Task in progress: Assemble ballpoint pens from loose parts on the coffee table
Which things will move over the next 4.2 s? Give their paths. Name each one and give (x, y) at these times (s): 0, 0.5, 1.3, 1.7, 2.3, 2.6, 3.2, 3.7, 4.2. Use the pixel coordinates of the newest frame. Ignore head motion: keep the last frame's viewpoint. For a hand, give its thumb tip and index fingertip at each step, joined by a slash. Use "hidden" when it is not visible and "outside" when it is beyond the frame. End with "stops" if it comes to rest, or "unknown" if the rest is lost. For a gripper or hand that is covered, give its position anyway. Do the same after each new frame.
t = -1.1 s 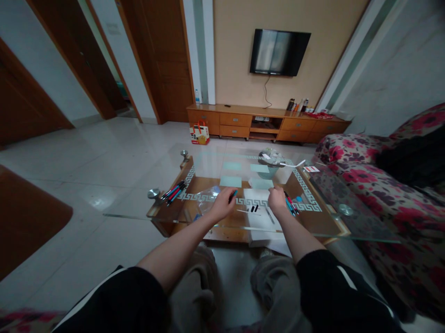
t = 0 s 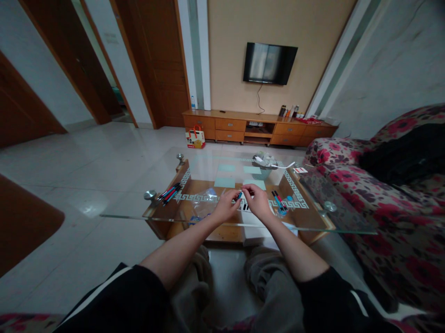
blue pen barrel: (237, 197) (238, 196) (230, 194) (230, 194) (229, 193) (228, 193) (230, 196) (234, 198) (232, 199)
thin white ink refill: (236, 209) (236, 209) (236, 209) (236, 209) (245, 206) (245, 202) (247, 193) (246, 193) (249, 190)
left hand: (240, 200)/(243, 195) (240, 199)/(243, 194) (233, 197)/(234, 193) (233, 197)/(234, 193) (232, 196)/(234, 193) (231, 194)/(233, 193) (234, 198)/(235, 198) (239, 201)/(238, 201) (237, 201)/(238, 201)
right hand: (245, 190)/(242, 189) (246, 191)/(241, 191) (253, 212)/(252, 212) (252, 211)/(252, 212) (253, 208)/(254, 211) (252, 201)/(251, 204) (255, 189)/(254, 191) (254, 187)/(252, 187) (262, 184)/(259, 184)

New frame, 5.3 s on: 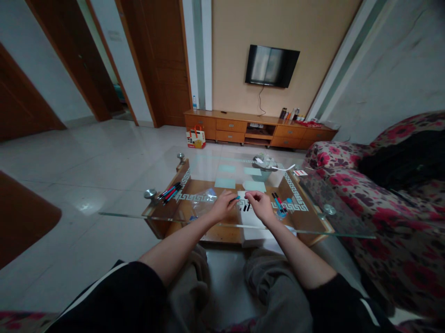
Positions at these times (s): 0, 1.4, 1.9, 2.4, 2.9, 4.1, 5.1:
right hand: (247, 194)/(246, 197) (244, 198)/(244, 199) (245, 197)/(243, 198) (257, 191)/(254, 191) (254, 207)/(253, 207) (254, 198)/(250, 196) (250, 195)/(248, 192)

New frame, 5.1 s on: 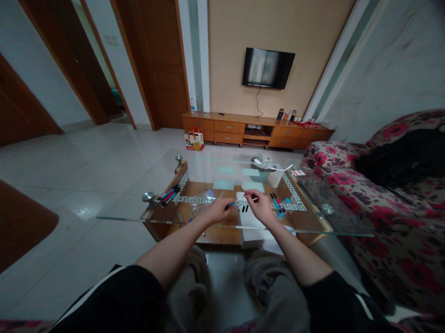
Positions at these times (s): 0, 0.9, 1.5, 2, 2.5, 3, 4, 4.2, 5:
long black pen section: (246, 208) (246, 208) (246, 208) (246, 208) (246, 208) (246, 208) (247, 195) (247, 195) (242, 198)
right hand: (248, 196)/(245, 193) (245, 200)/(242, 197) (243, 201)/(240, 200) (245, 204)/(240, 192) (255, 209)/(246, 195) (251, 208)/(244, 201) (253, 192)/(250, 192) (253, 193)/(250, 192) (249, 195)/(246, 196)

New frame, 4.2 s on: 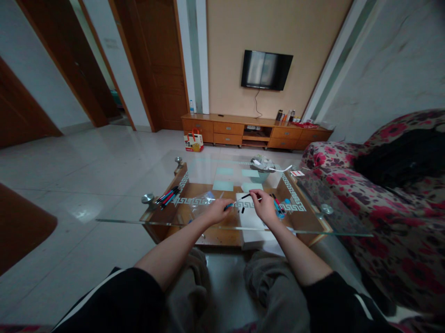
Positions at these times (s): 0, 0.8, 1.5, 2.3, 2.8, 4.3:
long black pen section: (246, 196) (242, 199) (239, 202) stops
right hand: (253, 193)/(250, 193) (249, 196)/(245, 197) (246, 203)/(242, 198) (243, 203)/(241, 202) (242, 203)/(242, 206) (242, 203)/(244, 210)

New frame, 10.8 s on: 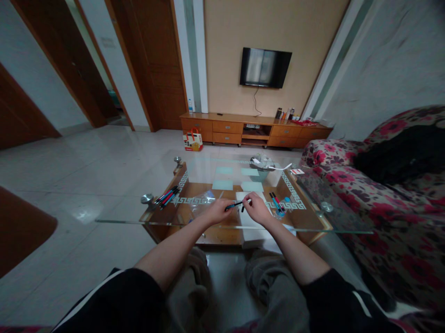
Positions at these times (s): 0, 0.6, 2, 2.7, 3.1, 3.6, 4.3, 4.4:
blue pen barrel: (230, 206) (230, 206) (230, 205) (230, 200) (226, 198) (229, 201) stops
long black pen section: (238, 203) (238, 203) (236, 203) (235, 194) (233, 190) (235, 196) stops
short black pen cap: (242, 209) (242, 209) (242, 209) (242, 209) (243, 209) (244, 192) stops
left hand: (232, 209)/(235, 210) (232, 209)/(234, 210) (233, 208)/(238, 206) (233, 203)/(232, 204) (229, 201)/(226, 203) (228, 205)/(226, 205) stops
right hand: (245, 200)/(245, 202) (245, 200)/(245, 202) (239, 201)/(243, 206) (239, 193)/(239, 194) (247, 208)/(241, 197) (248, 190)/(248, 189) stops

